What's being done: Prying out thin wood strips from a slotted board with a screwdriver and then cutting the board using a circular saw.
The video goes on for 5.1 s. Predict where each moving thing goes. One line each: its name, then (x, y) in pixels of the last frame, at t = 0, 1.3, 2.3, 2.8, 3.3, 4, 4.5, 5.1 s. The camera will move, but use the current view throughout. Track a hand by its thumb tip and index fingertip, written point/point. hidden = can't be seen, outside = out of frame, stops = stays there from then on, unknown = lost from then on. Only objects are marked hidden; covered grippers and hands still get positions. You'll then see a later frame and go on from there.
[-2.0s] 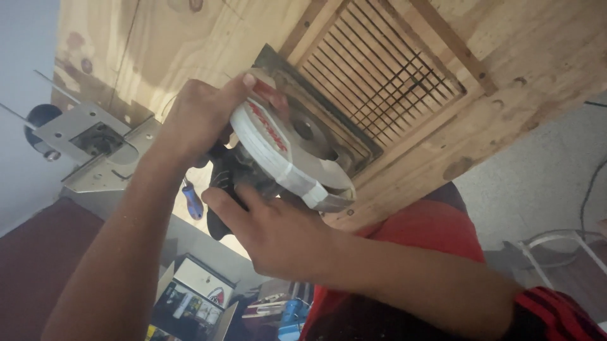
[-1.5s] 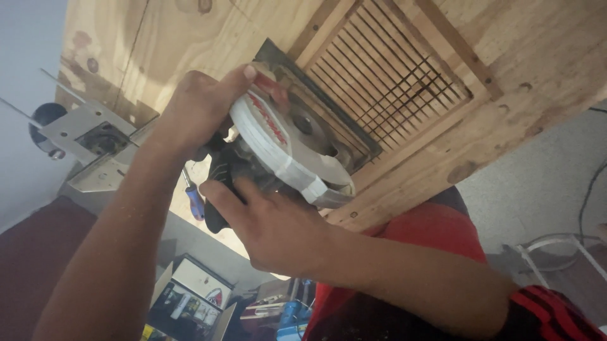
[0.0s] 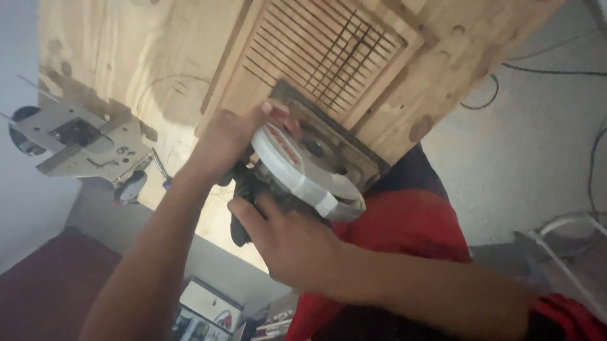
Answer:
circular saw with silver blade guard: (299, 172) (277, 150) (227, 121) (213, 110) (214, 117) (292, 184) (292, 184) (294, 178)
left hand: (272, 99)/(291, 133) (248, 87)/(233, 136) (192, 52)/(186, 103) (174, 37)/(173, 92) (172, 37)/(171, 95) (264, 116)/(281, 149) (262, 116)/(278, 147) (264, 117)/(246, 164)
right hand: (275, 239)/(236, 208) (259, 226)/(220, 200) (208, 198)/(155, 164) (194, 189)/(140, 151) (183, 183)/(144, 151) (270, 255)/(233, 215) (277, 251)/(235, 221) (276, 249)/(234, 219)

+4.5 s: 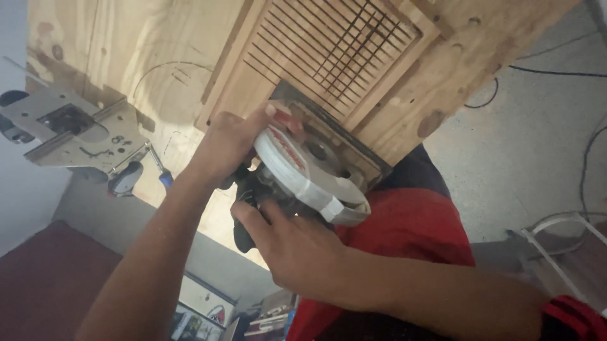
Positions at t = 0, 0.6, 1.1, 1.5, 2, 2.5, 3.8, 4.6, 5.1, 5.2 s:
circular saw with silver blade guard: (301, 175) (302, 169) (296, 162) (287, 154) (257, 134) (232, 117) (216, 109) (294, 187) (295, 179) (298, 179)
left hand: (273, 102)/(287, 136) (274, 104)/(253, 153) (268, 101)/(250, 147) (257, 90)/(241, 141) (222, 65)/(251, 101) (197, 45)/(213, 91) (178, 27)/(176, 83) (266, 116)/(256, 166) (265, 115)/(280, 149) (267, 115)/(253, 165)
right hand: (283, 245)/(240, 212) (281, 243)/(239, 211) (276, 240)/(236, 210) (262, 245)/(226, 204) (243, 220)/(194, 185) (211, 195)/(152, 156) (182, 195)/(135, 146) (271, 260)/(230, 225) (260, 249)/(235, 220) (265, 249)/(237, 223)

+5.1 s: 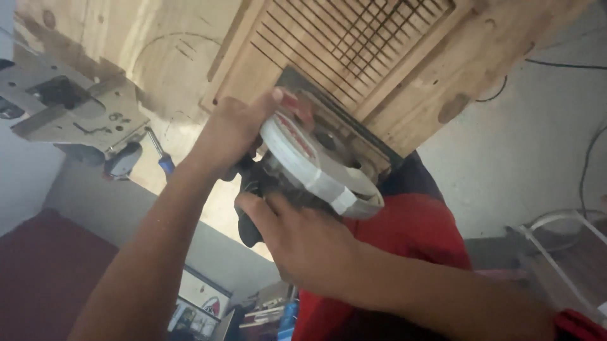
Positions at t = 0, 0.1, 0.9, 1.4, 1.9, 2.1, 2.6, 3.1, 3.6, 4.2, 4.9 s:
circular saw with silver blade guard: (311, 161) (314, 160) (311, 155) (301, 146) (273, 127) (261, 120) (237, 105) (227, 98) (221, 92) (249, 129) (303, 175)
left hand: (280, 88)/(294, 128) (283, 88)/(266, 145) (279, 85)/(256, 139) (270, 76)/(242, 126) (240, 50)/(265, 95) (225, 44)/(215, 101) (199, 24)/(183, 84) (186, 14)/(191, 72) (175, 5)/(213, 52) (208, 37)/(214, 90) (275, 104)/(260, 151)
right hand: (271, 237)/(244, 204) (277, 236)/(246, 208) (287, 235)/(244, 202) (273, 227)/(235, 197) (252, 216)/(206, 184) (234, 204)/(192, 174) (211, 192)/(153, 149) (200, 185)/(146, 145) (195, 176)/(140, 139) (215, 213)/(159, 172) (280, 249)/(238, 215)

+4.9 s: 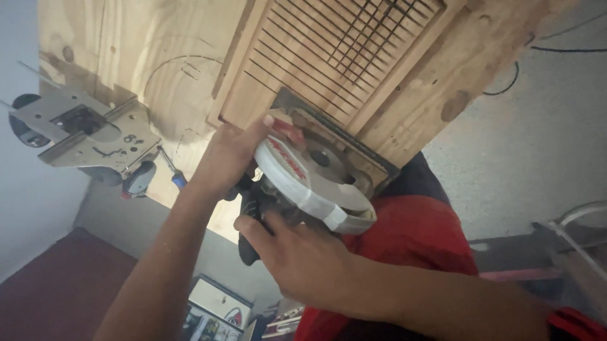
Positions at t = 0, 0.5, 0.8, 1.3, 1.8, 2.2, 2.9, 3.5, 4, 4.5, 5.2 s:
circular saw with silver blade guard: (303, 183) (304, 180) (304, 177) (297, 171) (279, 159) (255, 145) (224, 127) (215, 122) (253, 157) (283, 184) (291, 183)
left hand: (271, 116)/(260, 162) (270, 118)/(296, 143) (268, 111)/(296, 141) (264, 107)/(236, 154) (244, 96)/(213, 141) (220, 78)/(202, 132) (181, 57)/(191, 103) (170, 48)/(181, 102) (215, 83)/(216, 137) (251, 116)/(274, 150) (255, 120)/(284, 149)
right hand: (285, 256)/(242, 225) (277, 255)/(245, 225) (285, 256)/(244, 225) (278, 249)/(240, 222) (260, 256)/(221, 215) (241, 228)/(196, 201) (196, 209)/(153, 179) (189, 202)/(139, 171) (208, 243)/(175, 207) (248, 257)/(218, 225) (263, 254)/(232, 228)

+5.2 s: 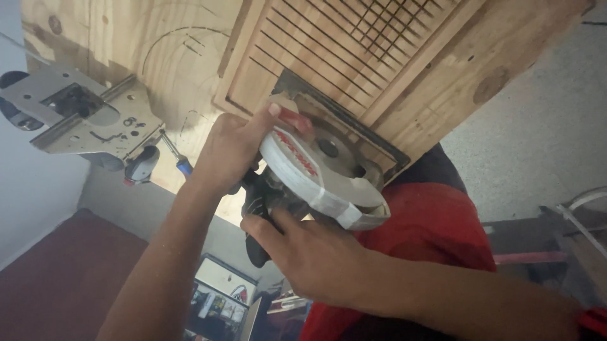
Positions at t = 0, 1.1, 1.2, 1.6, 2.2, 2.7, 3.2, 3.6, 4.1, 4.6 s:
circular saw with silver blade guard: (312, 174) (314, 170) (311, 169) (296, 160) (255, 138) (237, 125) (225, 120) (225, 122) (292, 178) (301, 183)
left hand: (275, 104)/(305, 137) (277, 99)/(304, 135) (272, 104)/(271, 150) (254, 92)/(240, 145) (210, 60)/(215, 118) (188, 46)/(220, 91) (174, 38)/(181, 99) (174, 30)/(212, 83) (257, 101)/(286, 143) (265, 111)/(294, 147)
right hand: (281, 249)/(248, 221) (294, 247)/(253, 225) (291, 251)/(251, 226) (277, 243)/(232, 217) (230, 218)/(186, 193) (216, 214)/(165, 181) (202, 206)/(148, 174) (187, 206)/(148, 170) (262, 284)/(224, 227) (269, 256)/(237, 228)

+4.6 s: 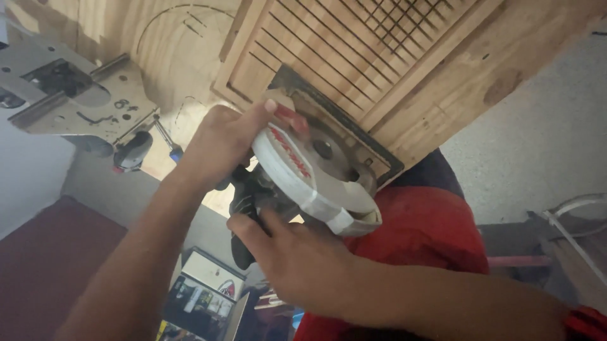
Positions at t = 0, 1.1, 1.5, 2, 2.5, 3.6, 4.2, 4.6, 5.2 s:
circular saw with silver blade guard: (305, 176) (308, 175) (308, 174) (296, 166) (271, 152) (228, 123) (222, 122) (253, 159) (276, 168)
left hand: (272, 96)/(300, 137) (271, 99)/(302, 138) (273, 103)/(252, 157) (259, 88)/(286, 133) (233, 78)/(213, 132) (178, 34)/(180, 98) (168, 29)/(206, 78) (212, 70)/(248, 112) (234, 94)/(258, 133)
right hand: (268, 252)/(234, 221) (281, 254)/(245, 229) (281, 253)/(246, 229) (267, 246)/(231, 225) (252, 237)/(202, 208) (193, 208)/(143, 175) (199, 209)/(138, 169) (209, 243)/(166, 203) (252, 246)/(204, 216)

